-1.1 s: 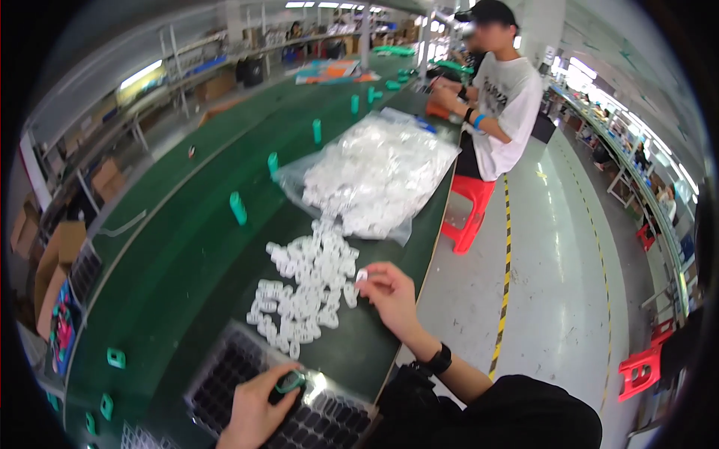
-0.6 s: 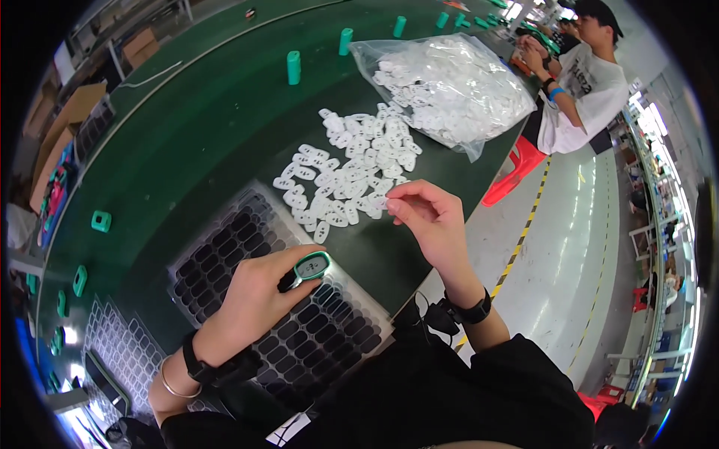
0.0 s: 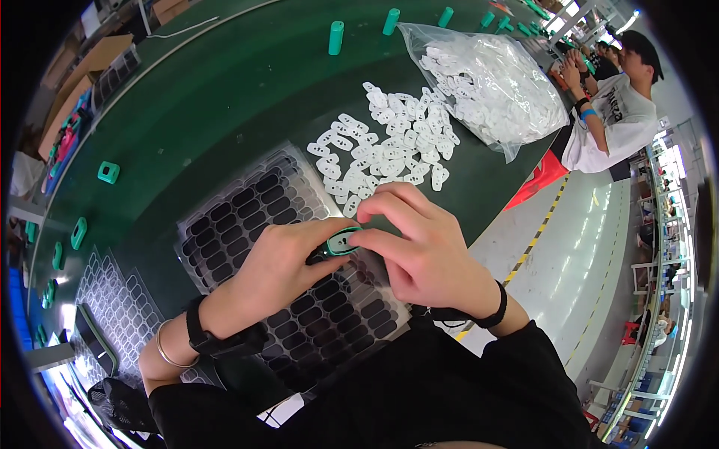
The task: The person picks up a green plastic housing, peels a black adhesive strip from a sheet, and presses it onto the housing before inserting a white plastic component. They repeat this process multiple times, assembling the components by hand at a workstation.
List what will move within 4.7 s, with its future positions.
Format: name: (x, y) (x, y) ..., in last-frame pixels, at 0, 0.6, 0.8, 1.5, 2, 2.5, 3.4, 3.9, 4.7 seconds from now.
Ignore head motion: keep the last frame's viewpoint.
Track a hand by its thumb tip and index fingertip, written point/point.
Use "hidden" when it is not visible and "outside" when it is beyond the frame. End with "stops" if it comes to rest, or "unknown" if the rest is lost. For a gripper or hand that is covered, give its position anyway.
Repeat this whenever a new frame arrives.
green plastic housing: (339, 244) (359, 246) (341, 241) (144, 117) (124, 114) stops
left hand: (342, 264)/(351, 225) (342, 266)/(352, 229) (329, 254)/(340, 223) (160, 108)/(143, 90) (319, 340)/(352, 258) (317, 337)/(346, 256) (317, 338)/(343, 259) unknown
right hand: (386, 250)/(363, 241) (380, 258)/(349, 249) (375, 249)/(341, 238) (387, 328)/(380, 307) (386, 322)/(378, 304) (380, 320)/(381, 305) (367, 319)/(384, 296) (357, 317)/(388, 299) (412, 229)/(421, 246)

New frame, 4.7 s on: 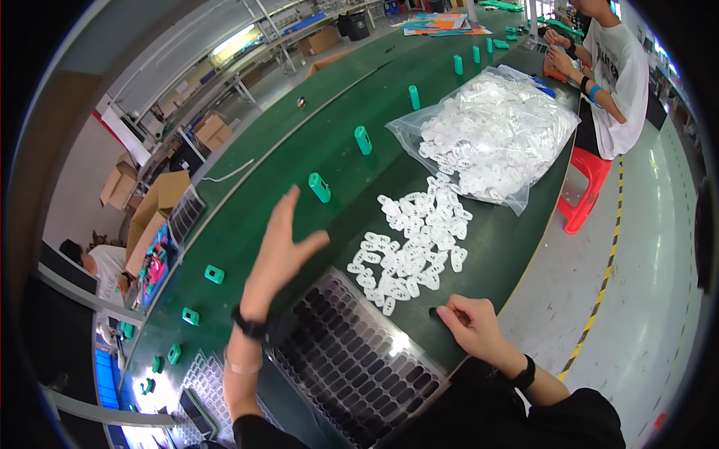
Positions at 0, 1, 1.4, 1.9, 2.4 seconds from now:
green plastic housing: (319, 187) (259, 259) (234, 257) (244, 257) (240, 264)
black adhesive strip: (435, 312) (346, 287) (242, 265) (252, 266) (250, 271)
left hand: (323, 238)/(294, 189) (264, 269)/(254, 242) (246, 274)/(230, 245) (258, 280)/(237, 250) (264, 285)/(232, 250)
right hand: (441, 310)/(454, 321) (364, 306)/(389, 293) (260, 260)/(277, 255) (271, 275)/(289, 265) (271, 277)/(287, 269)

